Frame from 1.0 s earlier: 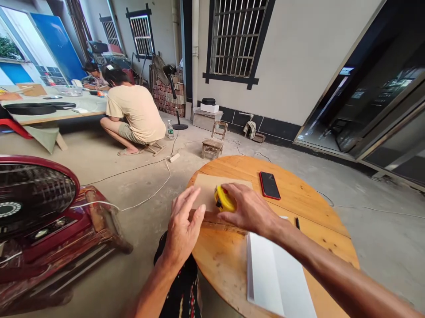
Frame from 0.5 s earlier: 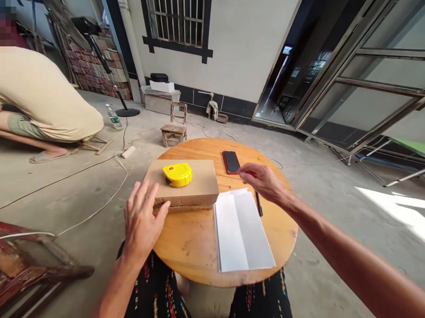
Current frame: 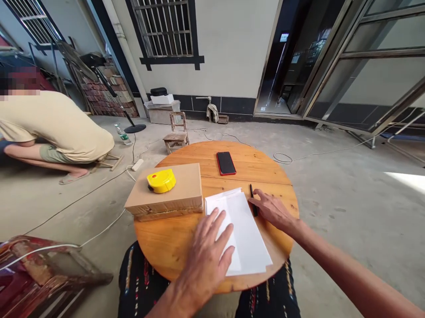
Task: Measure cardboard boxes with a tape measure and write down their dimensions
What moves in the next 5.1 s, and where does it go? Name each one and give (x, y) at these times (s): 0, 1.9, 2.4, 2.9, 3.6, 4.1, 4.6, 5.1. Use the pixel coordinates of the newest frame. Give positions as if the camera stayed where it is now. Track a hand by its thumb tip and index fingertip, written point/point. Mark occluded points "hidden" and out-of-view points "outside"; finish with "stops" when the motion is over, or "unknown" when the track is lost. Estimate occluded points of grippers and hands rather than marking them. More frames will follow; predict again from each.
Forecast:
black pen: (253, 200) hidden hidden hidden (268, 188) (241, 177) (249, 174) (261, 185)

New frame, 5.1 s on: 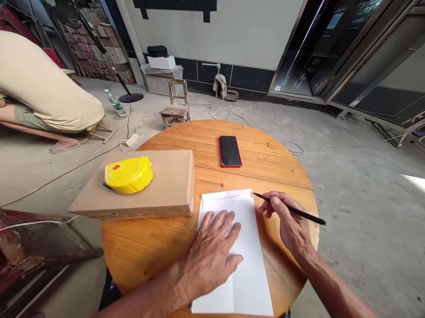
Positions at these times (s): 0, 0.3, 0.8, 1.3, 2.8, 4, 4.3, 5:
black pen: (290, 208) (284, 206) (279, 203) (278, 203) (242, 216) (253, 238) (260, 235) (243, 219)
left hand: (242, 256)/(242, 228) (240, 238)/(241, 227) (239, 255)/(241, 227) (216, 250)/(220, 230) (224, 254)/(228, 230) (218, 244)/(221, 227) (218, 243)/(222, 227) (218, 246)/(222, 226)
right hand: (272, 198)/(265, 199) (265, 195)/(262, 202) (262, 194)/(259, 201) (262, 193)/(259, 200) (222, 209)/(221, 214) (231, 229)/(229, 234) (239, 226)/(237, 231) (224, 210)/(223, 215)

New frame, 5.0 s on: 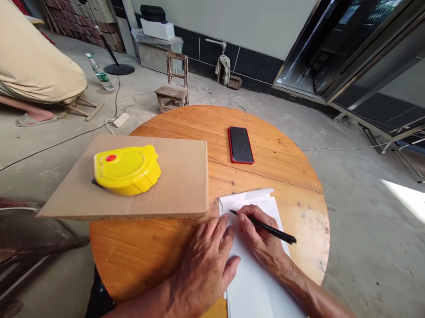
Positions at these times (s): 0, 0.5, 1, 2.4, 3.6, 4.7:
black pen: (264, 226) (261, 231) (261, 231) (258, 232) (257, 232) (260, 231)
right hand: (241, 214)/(238, 219) (238, 218)/(233, 219) (236, 218)/(231, 217) (233, 219)/(227, 221) (232, 221)/(228, 225) (236, 217)/(231, 218)

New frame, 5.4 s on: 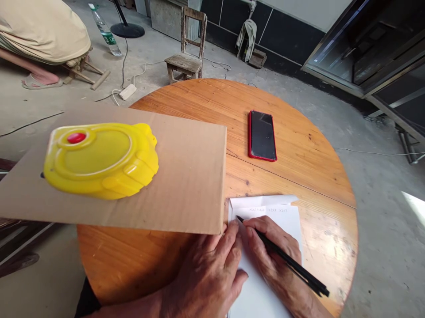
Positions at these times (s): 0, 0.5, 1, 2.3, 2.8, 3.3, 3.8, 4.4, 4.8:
black pen: (282, 255) (290, 256) (286, 255) (291, 256) (291, 255) (298, 255) (290, 250) stops
right hand: (250, 228)/(243, 228) (256, 231)/(250, 232) (253, 229)/(248, 230) (255, 229)/(250, 231) (254, 228)/(250, 230) (259, 228)/(255, 228) (256, 226)/(251, 228) stops

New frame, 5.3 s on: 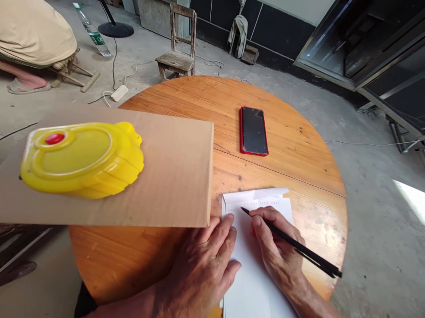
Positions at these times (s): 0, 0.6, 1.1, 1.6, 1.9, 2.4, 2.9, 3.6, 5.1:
black pen: (291, 242) (286, 224) (283, 250) (275, 247) stops
left hand: (232, 253)/(237, 230) (233, 256)/(238, 233) (235, 259)/(239, 234) (235, 262)/(240, 238) (235, 263)/(241, 240) (234, 262)/(241, 238) (234, 262)/(241, 237) (230, 258)/(239, 234) (228, 261)/(239, 246)
right hand: (255, 219)/(250, 216) (266, 210)/(255, 200) (289, 241)/(270, 221) (293, 245)/(273, 221) (294, 247)/(274, 223) (289, 242)/(273, 222) (290, 241)/(273, 222) (288, 243)/(275, 223) (327, 245)/(313, 227)

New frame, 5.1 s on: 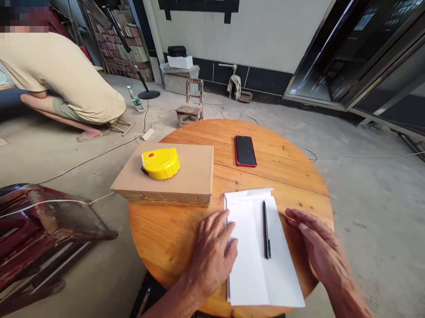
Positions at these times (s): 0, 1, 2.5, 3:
yellow tape measure: (160, 163) (161, 161) outside outside
brown cardboard box: (167, 174) (164, 180) (149, 210) (149, 210)
left hand: (229, 239)/(236, 227) (123, 176)/(132, 164) outside outside
right hand: (300, 223)/(293, 215) (148, 175)/(161, 150) unknown

